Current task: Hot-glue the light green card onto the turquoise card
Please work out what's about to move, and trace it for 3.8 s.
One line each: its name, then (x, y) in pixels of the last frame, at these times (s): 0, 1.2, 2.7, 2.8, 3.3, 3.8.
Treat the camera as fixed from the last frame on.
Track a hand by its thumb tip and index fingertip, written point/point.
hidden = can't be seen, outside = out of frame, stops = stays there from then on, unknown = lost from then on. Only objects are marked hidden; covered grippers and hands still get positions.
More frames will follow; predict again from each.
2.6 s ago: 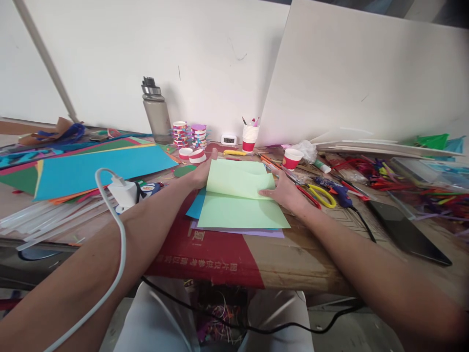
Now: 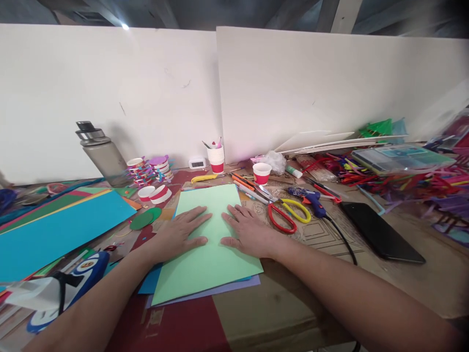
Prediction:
light green card sheets: (209, 238) (210, 236) (206, 225) stops
left hand: (206, 241)/(212, 216) (189, 216)/(181, 200) (174, 201)/(179, 194) (173, 201)/(178, 193) stops
right hand: (220, 240)/(223, 215) (233, 216)/(234, 201) (232, 207)/(231, 206) (232, 207)/(230, 206) (230, 209)/(228, 208) (228, 211)/(224, 209)

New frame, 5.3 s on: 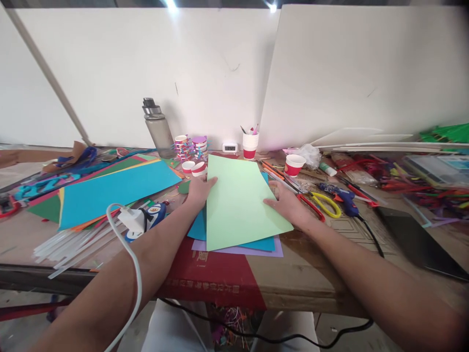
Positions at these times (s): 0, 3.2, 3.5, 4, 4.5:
right hand: (265, 200)/(267, 184) (250, 223)/(247, 226) (251, 224)/(249, 228) (254, 224)/(254, 229) (254, 227)/(250, 227)

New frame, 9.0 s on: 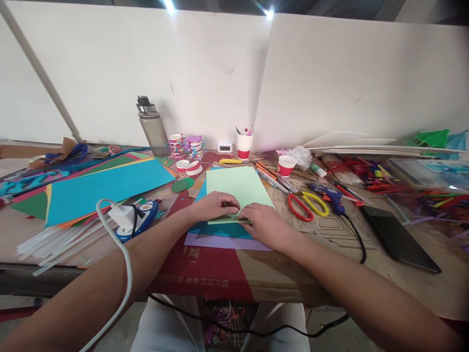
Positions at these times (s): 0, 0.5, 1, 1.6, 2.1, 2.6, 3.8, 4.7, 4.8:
left hand: (238, 212)/(238, 213) (237, 219)/(239, 214) (237, 218)/(239, 214) (237, 219)/(239, 214) (237, 218)/(239, 214) (238, 217)/(239, 213) (219, 177)/(237, 208) (232, 207)/(231, 207) (232, 206)/(232, 206)
right hand: (242, 225)/(240, 223) (247, 238)/(241, 225) (247, 241)/(241, 228) (246, 230)/(242, 232) (249, 225)/(250, 234) (249, 226)/(251, 227) (250, 205)/(249, 210) (318, 186)/(326, 187) (324, 196)/(333, 198)

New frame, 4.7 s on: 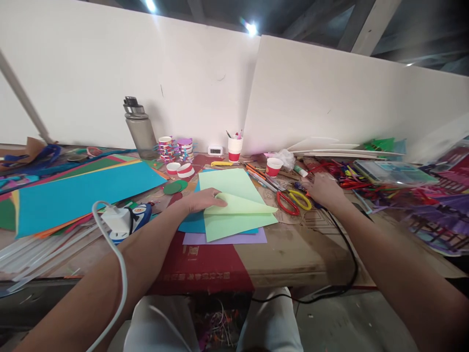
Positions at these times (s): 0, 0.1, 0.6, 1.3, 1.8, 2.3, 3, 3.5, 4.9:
blue hot glue gun: (311, 189) (310, 190) (322, 182) (268, 211) (266, 212) (257, 208) (249, 209) (258, 207) (258, 213)
left hand: (228, 206)/(226, 207) (228, 205)/(227, 206) (225, 204)/(226, 199) (221, 181)/(232, 203) (232, 201)/(232, 209) (228, 212)/(231, 211) (228, 214)/(236, 212) stops
right hand: (302, 185)/(309, 185) (307, 193)/(314, 195) (314, 192)/(312, 189) (279, 224)/(271, 208) (276, 224)/(269, 210) (270, 217)/(266, 204) (260, 219)/(258, 207) (266, 216)/(264, 212) (269, 219)/(269, 216)

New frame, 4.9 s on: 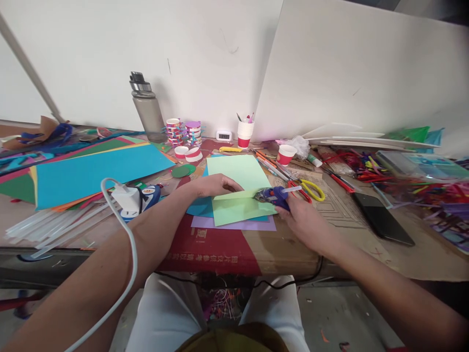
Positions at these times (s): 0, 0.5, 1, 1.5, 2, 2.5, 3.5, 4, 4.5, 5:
blue hot glue gun: (275, 197) (291, 192) (280, 193) (277, 194) (285, 193) (252, 198) (233, 198) (273, 198) (296, 191) (295, 190)
right hand: (279, 206)/(279, 204) (293, 202)/(292, 197) (284, 203)/(283, 198) (280, 206)/(279, 200) (287, 203)/(286, 199) (256, 210)/(256, 204) (237, 211)/(237, 203) (276, 209)/(276, 205) (295, 201)/(296, 199) (295, 200)/(296, 196)

